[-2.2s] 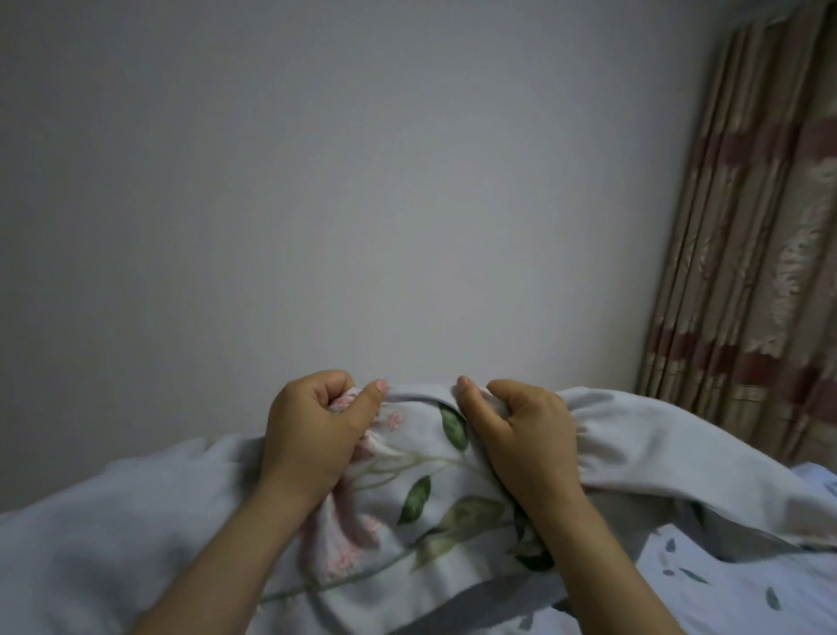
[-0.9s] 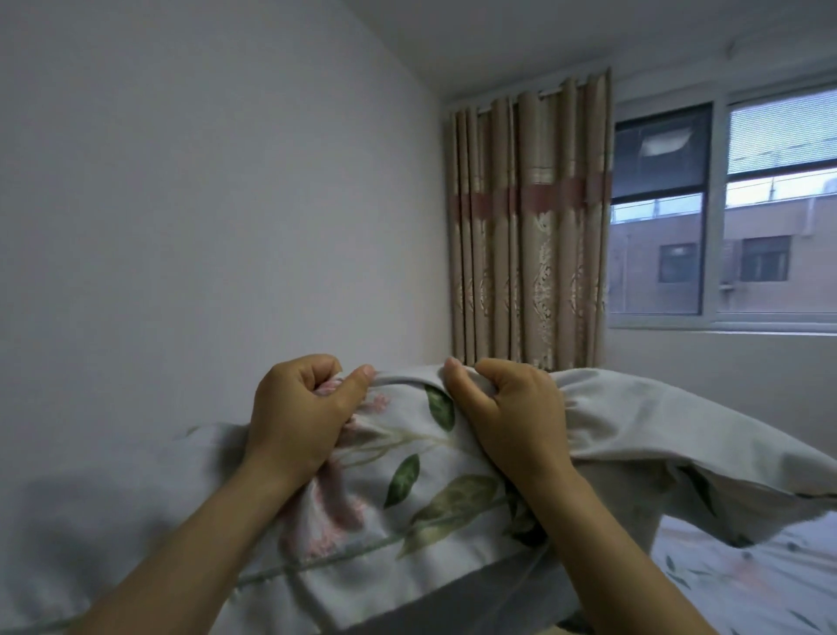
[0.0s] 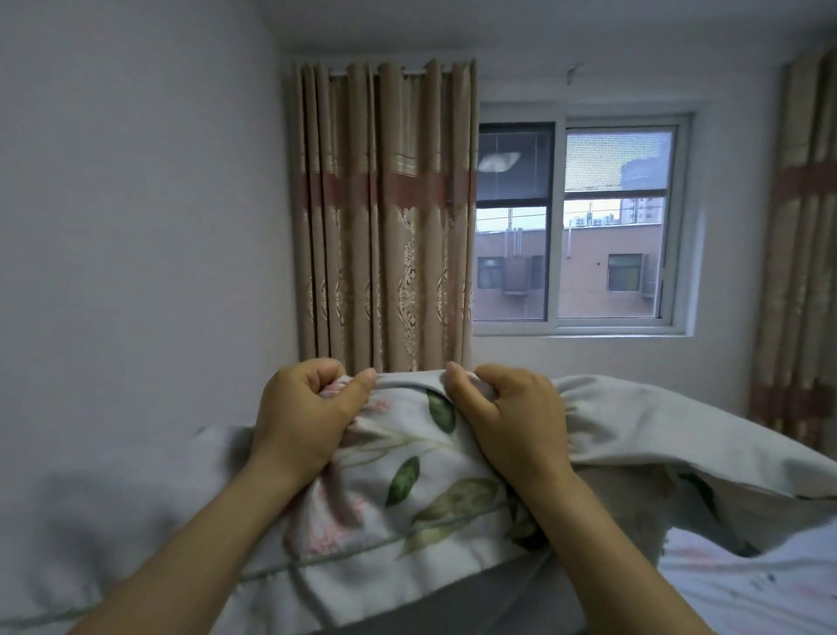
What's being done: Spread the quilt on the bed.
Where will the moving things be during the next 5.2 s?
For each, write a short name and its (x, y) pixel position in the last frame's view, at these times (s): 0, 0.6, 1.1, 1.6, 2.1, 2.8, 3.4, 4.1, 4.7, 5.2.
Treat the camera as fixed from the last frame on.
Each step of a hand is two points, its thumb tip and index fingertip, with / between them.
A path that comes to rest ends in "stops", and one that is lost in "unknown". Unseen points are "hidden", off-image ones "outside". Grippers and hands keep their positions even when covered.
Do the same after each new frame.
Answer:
floral pillow: (412, 498) (414, 372) (439, 340) (441, 326) (469, 320) (497, 311) (543, 315) (594, 319) (654, 325) (718, 336)
left hand: (370, 365)/(324, 405) (401, 312)/(380, 327) (430, 300)/(413, 310) (437, 296)/(424, 302) (467, 294)/(457, 300) (500, 292)/(491, 296) (554, 300)/(544, 302) (610, 306)/(600, 308) (671, 315)/(659, 315) (738, 327)/(723, 328)
right hand: (451, 366)/(501, 410) (437, 314)/(461, 335) (455, 299)/(472, 314) (455, 296)/(466, 307) (482, 294)/(491, 304) (509, 292)/(514, 302) (559, 300)/(557, 308) (612, 306)/(607, 313) (674, 314)/(672, 324) (743, 328)/(738, 334)

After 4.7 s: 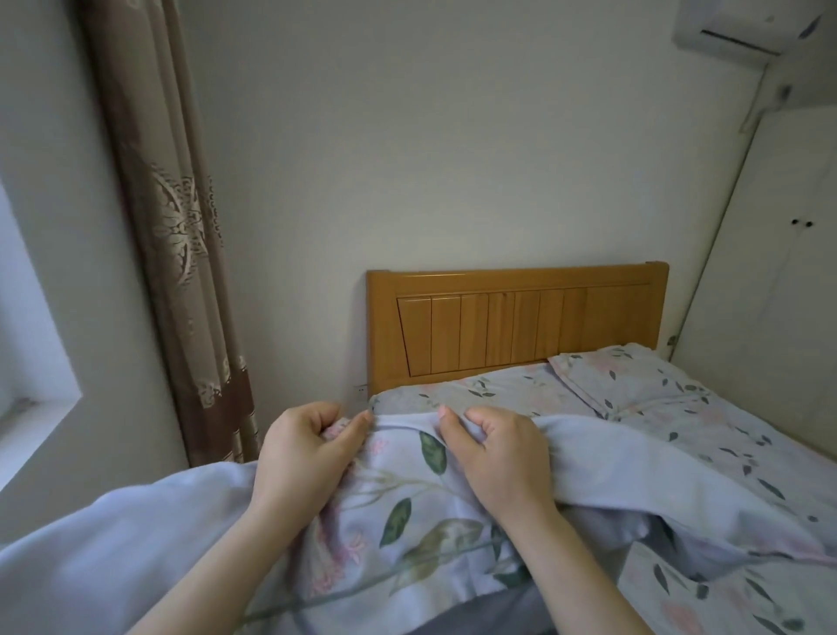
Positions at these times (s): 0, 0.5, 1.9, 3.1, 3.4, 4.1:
floral pillow: (403, 524) (400, 383) (433, 324) (450, 377) (451, 383) (447, 391)
left hand: (366, 411)/(317, 448) (382, 335)/(362, 352) (426, 313)/(417, 314) (441, 372)/(439, 371) (440, 374)/(436, 370) (434, 379)/(432, 380)
right hand: (441, 408)/(483, 455) (422, 334)/(444, 357) (446, 308)/(456, 320) (470, 384)/(474, 386) (468, 374)/(473, 375) (473, 372)/(478, 380)

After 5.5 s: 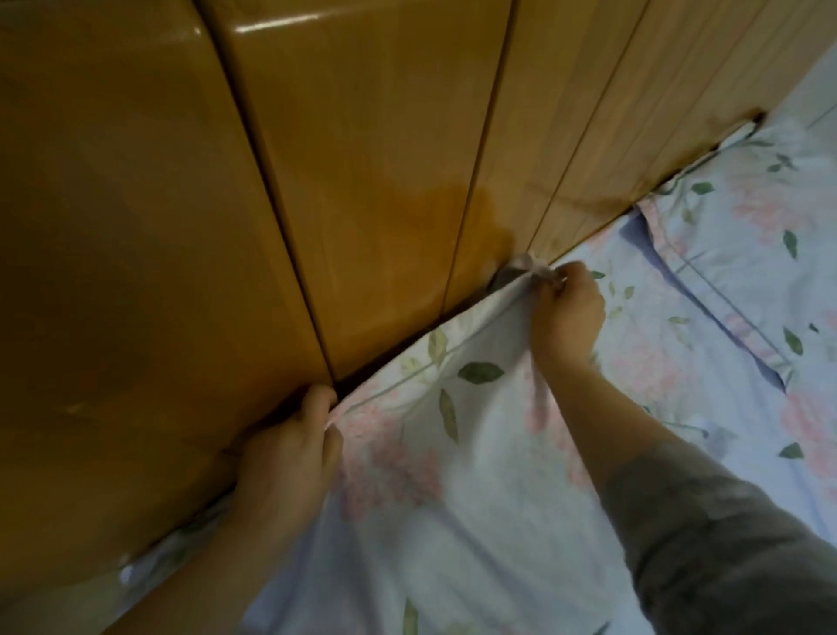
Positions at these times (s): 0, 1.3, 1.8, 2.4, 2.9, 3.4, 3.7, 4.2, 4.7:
floral pillow: (451, 478) (444, 599) outside (474, 592) (481, 632) outside outside outside (473, 624)
left hand: (325, 434)/(321, 417) outside outside (356, 495)/(335, 508) (377, 550)/(348, 489) outside outside outside (406, 566)/(378, 550)
right hand: (555, 276)/(554, 280) outside outside outside outside outside outside outside outside

